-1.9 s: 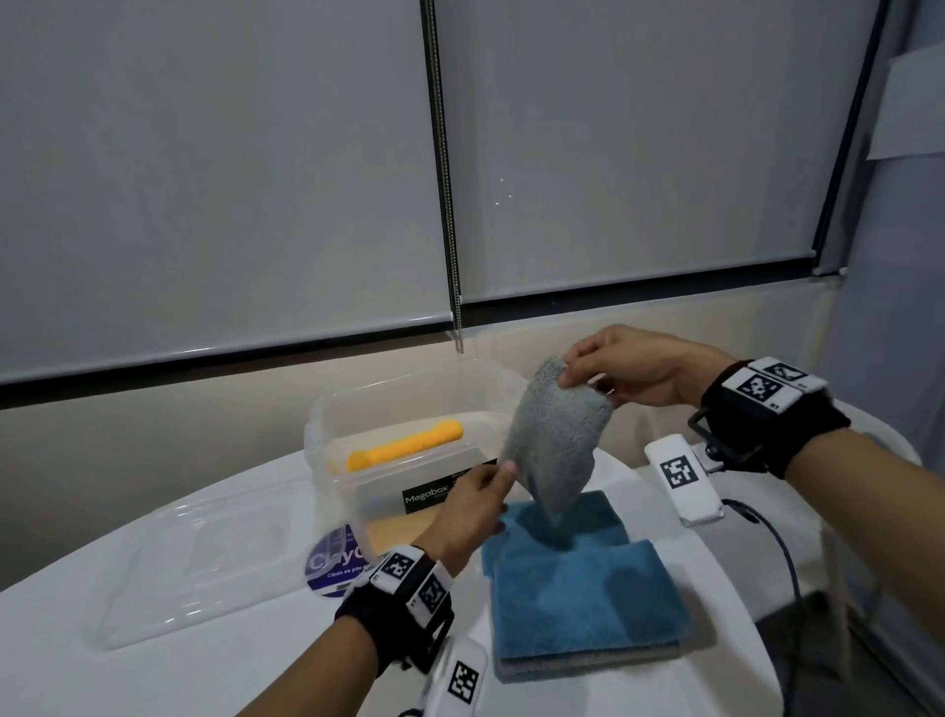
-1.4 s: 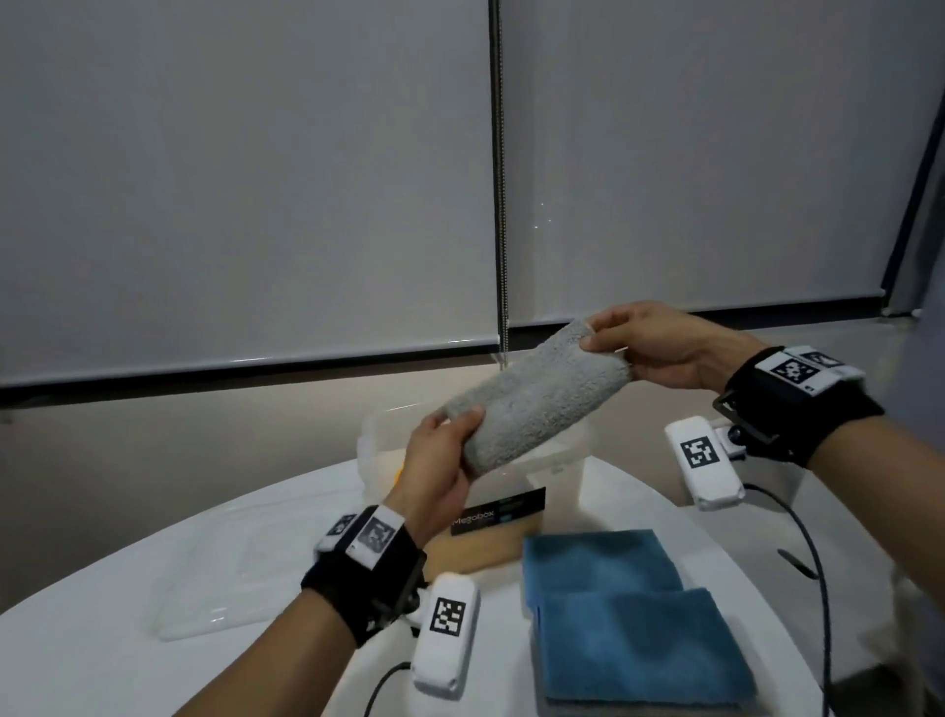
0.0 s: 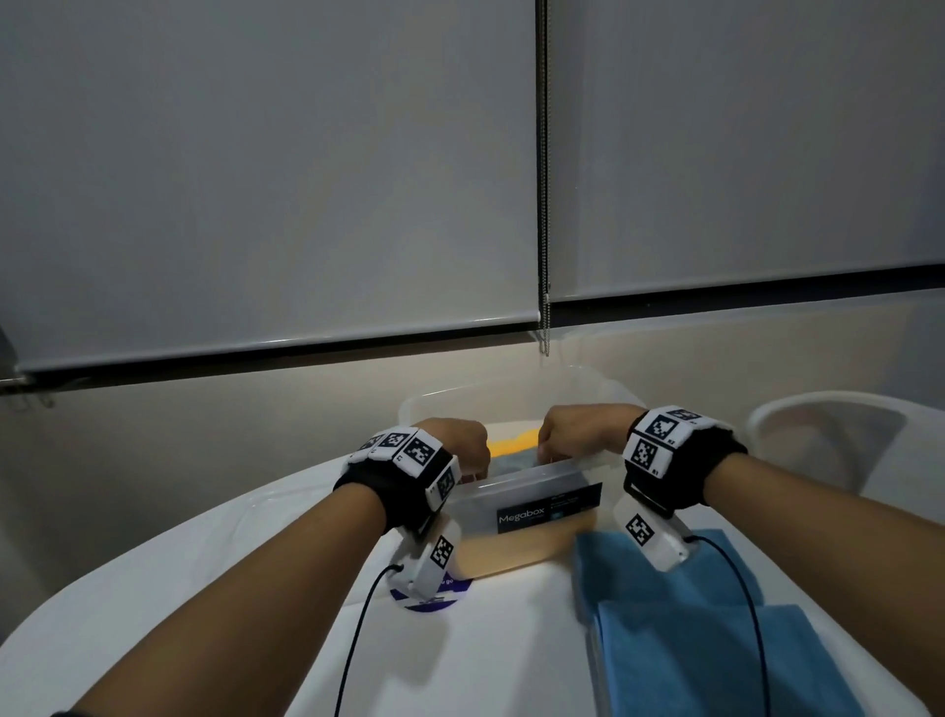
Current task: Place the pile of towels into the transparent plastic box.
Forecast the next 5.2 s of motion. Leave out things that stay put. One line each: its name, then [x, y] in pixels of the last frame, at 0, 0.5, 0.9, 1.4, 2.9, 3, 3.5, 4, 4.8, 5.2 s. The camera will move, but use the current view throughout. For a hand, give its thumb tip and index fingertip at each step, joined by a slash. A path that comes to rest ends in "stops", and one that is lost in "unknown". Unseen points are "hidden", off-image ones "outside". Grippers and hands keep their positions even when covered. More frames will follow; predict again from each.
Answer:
blue towel: [723, 662] [723, 662] [720, 671] [717, 642] [512, 376] [509, 387] [496, 436] [509, 443] [507, 450] [505, 454]
grey towel: outside outside outside outside outside outside outside outside outside [728, 700]
left hand: [476, 467]/[467, 478] [645, 526]/[643, 532] [687, 710]/[661, 631] [674, 621]/[651, 604] [459, 384]/[453, 382] [453, 387]/[431, 374] [458, 431]/[449, 428] [462, 459]/[450, 460] [626, 456]/[620, 469] [645, 660]/[629, 641]
right hand: [547, 453]/[548, 464] [686, 515]/[689, 520] [789, 685]/[745, 625] [797, 629]/[793, 596] [561, 357]/[574, 348] [551, 372]/[566, 359] [538, 434]/[526, 426] [556, 436]/[554, 440] [668, 462]/[675, 472] [768, 652]/[783, 639]

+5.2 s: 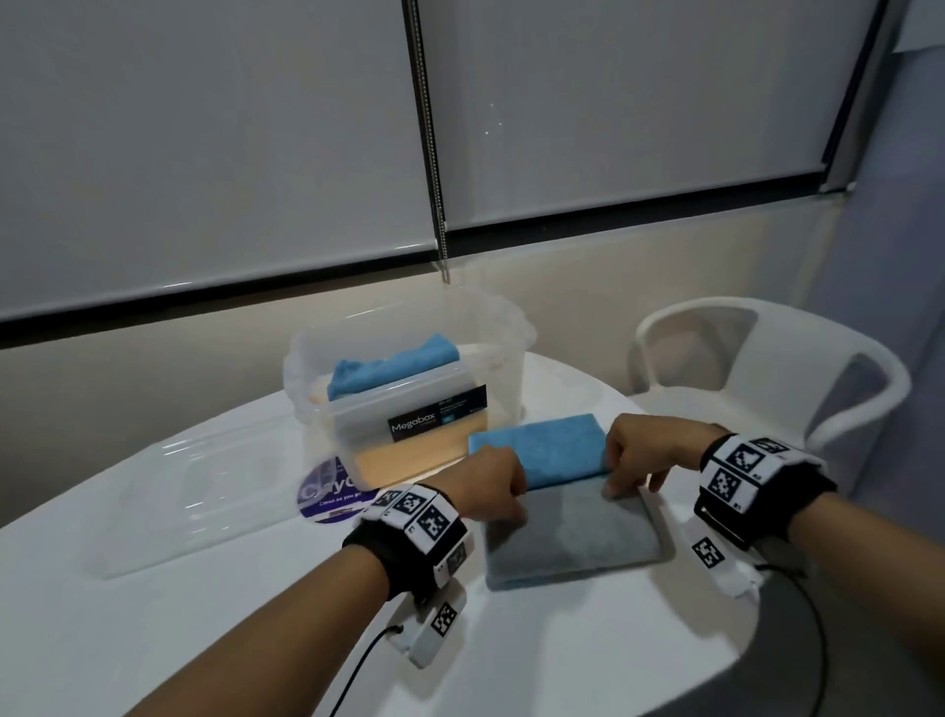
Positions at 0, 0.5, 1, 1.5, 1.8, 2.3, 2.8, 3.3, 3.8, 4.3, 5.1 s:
grey towel: [570, 529] [571, 530] [542, 408] [410, 308] [397, 360] [401, 373] [392, 376] stops
blue towel: hidden hidden [565, 518] [565, 518] [565, 518] [565, 518] [565, 518] [570, 530] [571, 531] [570, 498] [388, 289]
left hand: [517, 519]/[506, 508] [529, 529]/[511, 502] [493, 370]/[492, 368] [337, 317]/[337, 301] [328, 370]/[320, 332] [368, 375]/[355, 378] [427, 332]/[414, 352] [497, 516]/[482, 508] [516, 537]/[493, 520] [518, 568]/[521, 544] [320, 305]/[315, 290]
right hand: [613, 495]/[627, 485] [616, 512]/[615, 478] [585, 412]/[576, 404] [460, 285]/[459, 276] [438, 337]/[446, 318] [423, 355]/[437, 359] [462, 316]/[468, 329] [615, 478]/[638, 478] [603, 524]/[628, 504] [601, 459]/[583, 434] [436, 279]/[442, 261]

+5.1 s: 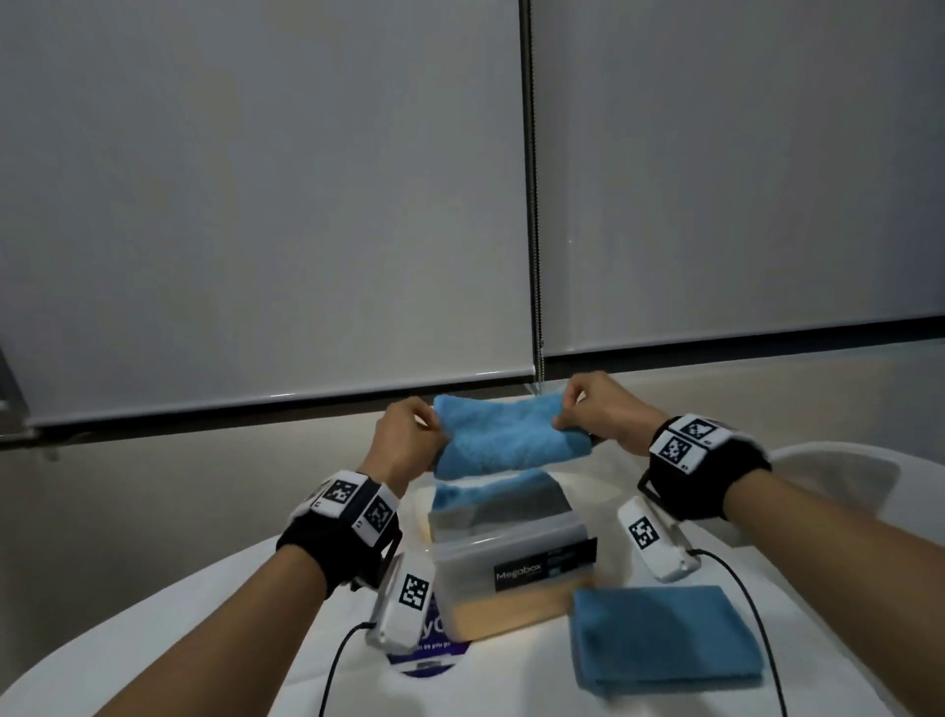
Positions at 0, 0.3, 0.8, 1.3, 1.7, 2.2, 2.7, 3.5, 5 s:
blue towel: [509, 432] [496, 468] [504, 479] [494, 483] stops
blue towel: [664, 636] [664, 636] [664, 636] [664, 636] [664, 636] [681, 634] [684, 615] [616, 437] [507, 502]
left hand: [446, 444]/[446, 431] [445, 477]/[447, 476] [460, 483]/[450, 490] [500, 469]/[484, 465] [638, 542]/[623, 560] [652, 691]/[634, 656] [640, 593]/[633, 596] [560, 472]/[615, 512] [486, 509]/[463, 525]
right hand: [556, 425]/[564, 410] [536, 452]/[523, 458] [539, 468]/[531, 463] [545, 458]/[540, 460] [666, 504]/[676, 514] [713, 626]/[750, 632] [700, 600]/[730, 623] [649, 391]/[634, 371] [555, 498]/[535, 513]

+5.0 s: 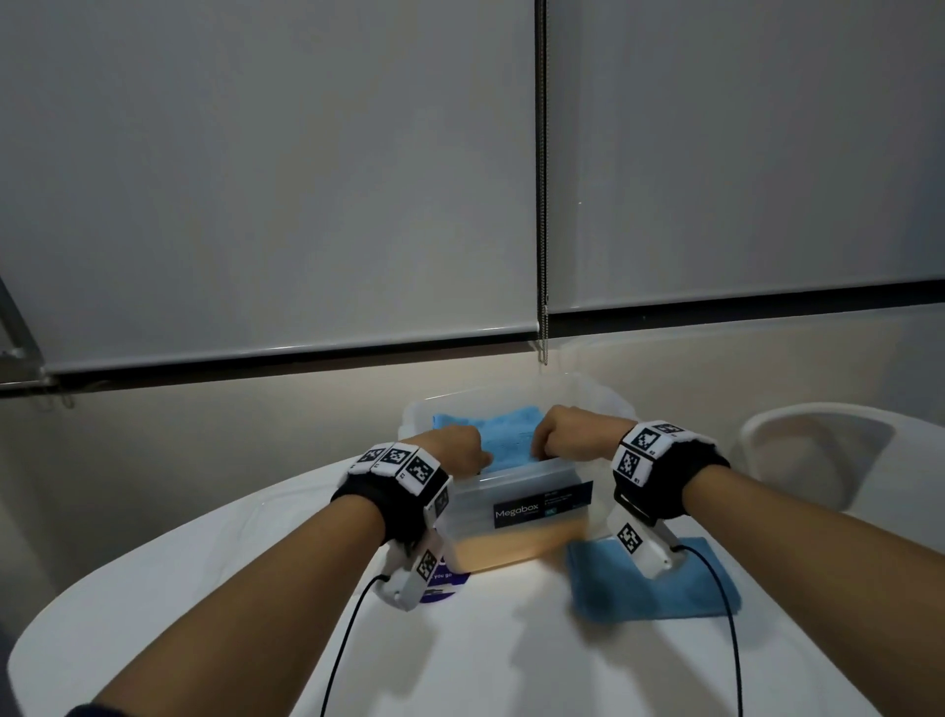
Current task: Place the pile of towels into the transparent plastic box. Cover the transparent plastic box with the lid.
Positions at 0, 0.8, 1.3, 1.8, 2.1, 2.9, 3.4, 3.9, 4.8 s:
blue towel: [651, 579] [665, 582] [670, 585] [670, 466] [551, 381] [483, 407] [469, 424] stops
left hand: [486, 451]/[464, 466] [602, 569]/[576, 561] [623, 579]/[594, 568] [622, 460]/[585, 437] [484, 379]/[468, 358] [444, 402]/[445, 410] [463, 412]/[448, 426] [319, 445]/[320, 460] [243, 577]/[258, 569]
right hand: [552, 442]/[533, 456] [700, 547]/[719, 542] [692, 580]/[715, 558] [700, 470]/[693, 464] [608, 388]/[603, 380] [532, 400]/[527, 402] [510, 405]/[510, 409] [347, 466]/[351, 475] [361, 544]/[357, 552]

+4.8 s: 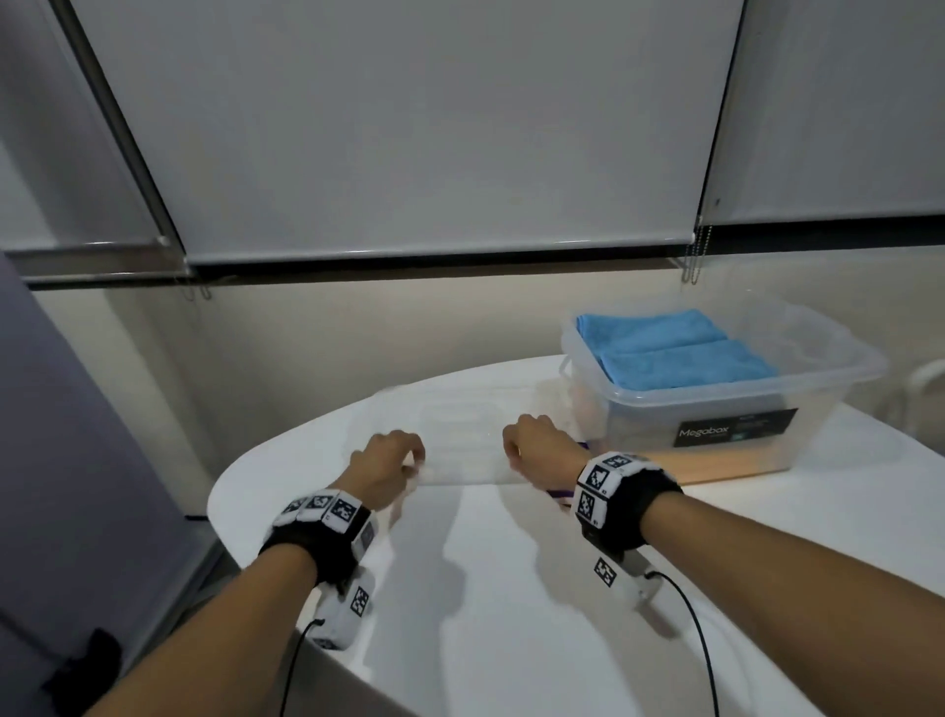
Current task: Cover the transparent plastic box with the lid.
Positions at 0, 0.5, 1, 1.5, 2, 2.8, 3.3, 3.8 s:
transparent plastic lid: [465, 436] [446, 377] [550, 266] [723, 301] [729, 338] [695, 353] stops
transparent plastic box: [709, 395] [709, 395] [709, 395] [709, 395] [709, 395] [696, 424] stops
left hand: [406, 466]/[418, 460] [361, 341]/[339, 309] [394, 284]/[396, 304] [607, 331]/[589, 351] [642, 350]/[607, 377] [582, 355]/[566, 360] [602, 363]/[568, 381] [595, 357]/[556, 374]
right hand: [522, 448]/[516, 455] [506, 344]/[519, 324] [720, 178]/[731, 175] [854, 283]/[876, 290] [849, 328]/[863, 345] [818, 348]/[829, 363] [819, 360]/[818, 363] [813, 359]/[829, 356]

